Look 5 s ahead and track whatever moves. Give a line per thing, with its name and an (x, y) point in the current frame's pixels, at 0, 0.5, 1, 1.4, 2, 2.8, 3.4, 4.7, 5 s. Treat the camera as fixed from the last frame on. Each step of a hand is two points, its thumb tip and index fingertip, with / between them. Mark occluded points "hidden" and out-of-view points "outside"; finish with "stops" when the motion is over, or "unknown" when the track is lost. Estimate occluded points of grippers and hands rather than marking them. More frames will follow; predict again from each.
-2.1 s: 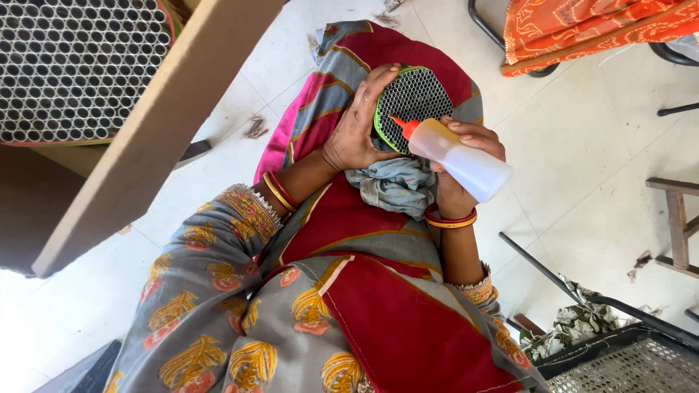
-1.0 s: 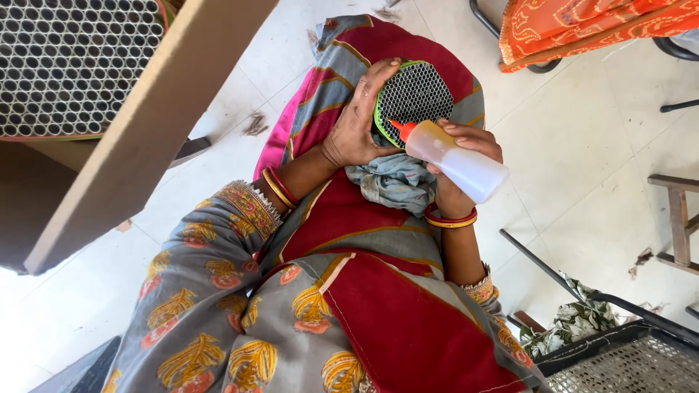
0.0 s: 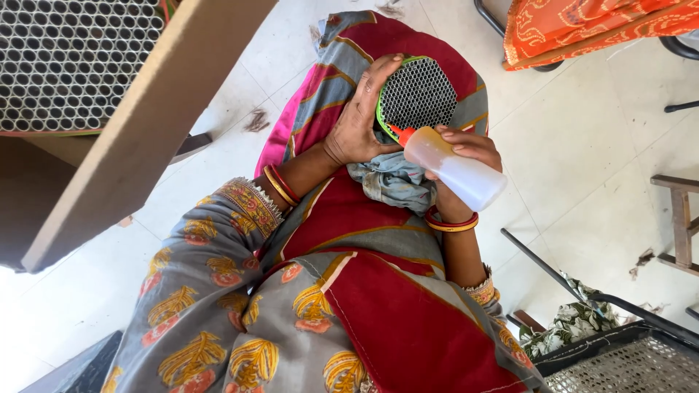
squeeze bottle with red nozzle: (452, 167) (450, 165) (450, 161) (451, 158) (452, 156) (454, 152) (459, 154) (464, 140) (467, 136)
right hand: (421, 170)/(461, 150) (417, 165)/(459, 146) (418, 160)/(459, 143) (420, 155)/(462, 139) (420, 152)/(462, 138) (425, 147)/(465, 133) (428, 154)/(472, 136) (437, 134)/(477, 121) (438, 138)/(480, 113)

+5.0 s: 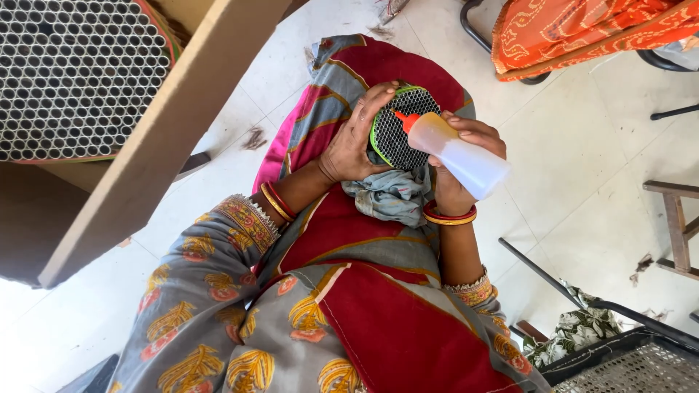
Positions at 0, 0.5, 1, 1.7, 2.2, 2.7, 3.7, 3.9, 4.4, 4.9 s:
right hand: (428, 157)/(468, 132) (429, 151)/(469, 128) (432, 148)/(472, 126) (427, 150)/(465, 128) (422, 147)/(461, 130) (425, 149)/(463, 131) (421, 157)/(458, 137) (421, 160)/(459, 138) (419, 163)/(457, 143) (417, 166)/(457, 145)

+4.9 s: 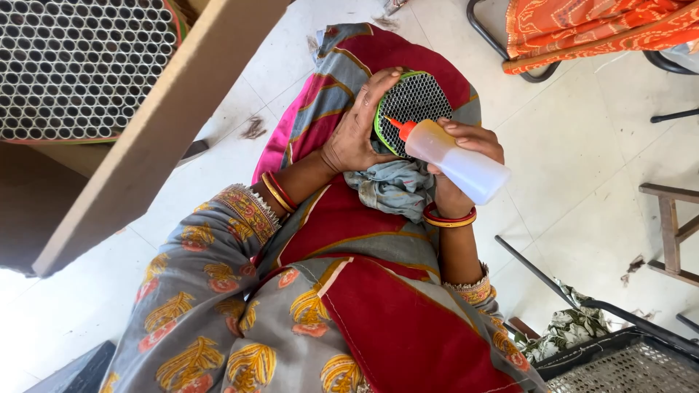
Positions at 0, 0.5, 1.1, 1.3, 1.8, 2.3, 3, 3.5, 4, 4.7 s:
squeeze bottle with red nozzle: (454, 160) (450, 165) (444, 166) (443, 165) (446, 159) (449, 155) (454, 152) (459, 147) (454, 142) (505, 127)
left hand: (408, 156)/(397, 75) (409, 155)/(396, 73) (408, 156)/(395, 72) (408, 156)/(394, 73) (409, 156)/(396, 74) (408, 155)/(398, 74) (408, 158)/(398, 75) (408, 157)/(398, 74) (408, 156)/(399, 72) (418, 157)/(398, 60)
right hand: (424, 160)/(464, 140) (420, 167)/(460, 145) (414, 170)/(454, 148) (414, 165)/(452, 148) (417, 159)/(456, 140) (420, 154)/(460, 135) (428, 150)/(467, 134) (433, 144)/(473, 128) (425, 143)/(466, 123) (519, 142)/(508, 111)

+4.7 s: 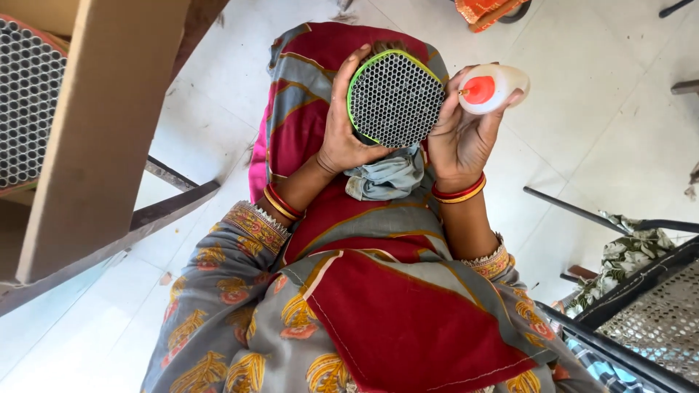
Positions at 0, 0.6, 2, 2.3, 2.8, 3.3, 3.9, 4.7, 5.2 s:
squeeze bottle with red nozzle: (491, 88) (482, 102) (504, 133) (502, 131) (502, 129) (503, 112) (477, 110) (480, 128) (474, 107)
left hand: (403, 143)/(354, 55) (404, 143)/(366, 67) (405, 147)/(367, 67) (404, 146)/(366, 68) (402, 146)/(369, 69) (402, 147)/(373, 71) (400, 147)/(371, 71) stops
right hand: (509, 99)/(491, 71) (502, 111)/(477, 84) (516, 142)/(506, 109) (514, 141)/(502, 109) (516, 138)/(502, 107) (510, 121)/(505, 86) (460, 113)/(481, 86) (460, 129)/(494, 100) (493, 116)/(471, 95)

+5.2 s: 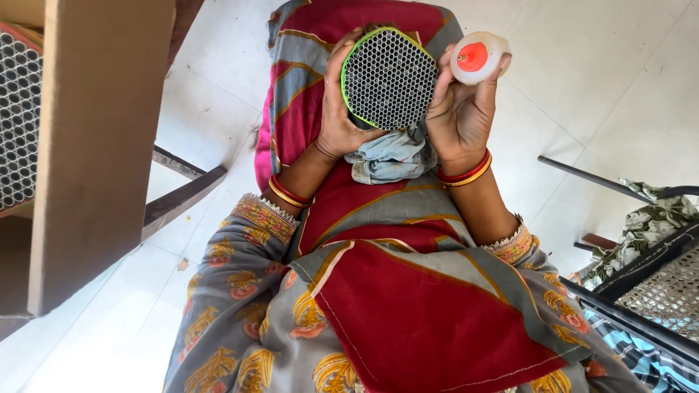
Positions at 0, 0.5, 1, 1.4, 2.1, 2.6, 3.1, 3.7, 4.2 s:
green-banded bundle of bristle tubes: (389, 80) (390, 75) (392, 77) (392, 76) (391, 78) (394, 76) outside outside outside
squeeze bottle with red nozzle: (479, 58) (479, 58) (478, 62) (478, 64) (475, 64) (472, 62) (463, 78) (495, 28) (387, 10)
gray-blue rag: (391, 157) (391, 157) (391, 157) (391, 157) (391, 157) (391, 157) (391, 157) (398, 116) outside
left hand: (402, 123)/(349, 42) (404, 120)/(348, 37) (405, 121)/(350, 39) (403, 124)/(348, 38) (403, 122)/(347, 40) (404, 119)/(350, 35) outside (388, 123)/(379, 74) (348, 3)/outside
right hand: (503, 64)/(475, 46) (500, 62)/(482, 44) (502, 66)/(477, 50) (502, 66)/(473, 48) (500, 67)/(472, 40) (498, 64)/(467, 44) (487, 79)/(463, 62) (519, 29)/(484, 13) (385, 17)/(372, 7)

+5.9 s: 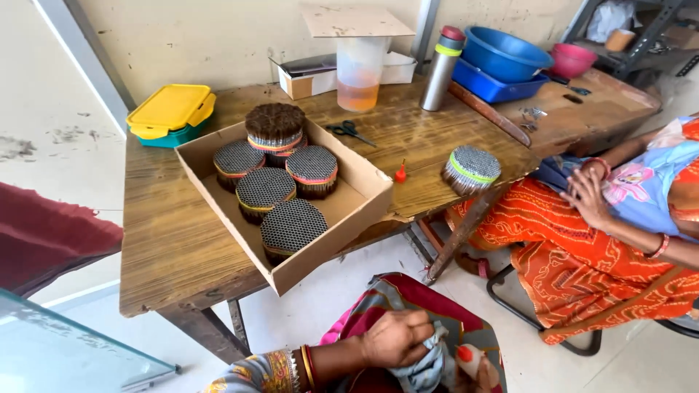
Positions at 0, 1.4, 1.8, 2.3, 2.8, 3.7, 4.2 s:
squeeze bottle with red nozzle: (470, 366) outside outside (346, 340) (356, 348) outside outside
gray-blue rag: (426, 360) outside stops
pink-and-orange-banded bundle of bristle tubes: (312, 170) (348, 243) (284, 260) outside outside outside outside
left hand: (426, 348)/(424, 334) outside outside (337, 332)/(355, 339) (355, 347)/(368, 339) outside outside
right hand: (482, 375)/(465, 364) (323, 260)/(343, 211) (266, 291)/(293, 215) outside/(451, 385) outside/(416, 370) outside/(398, 374) outside/(397, 378)

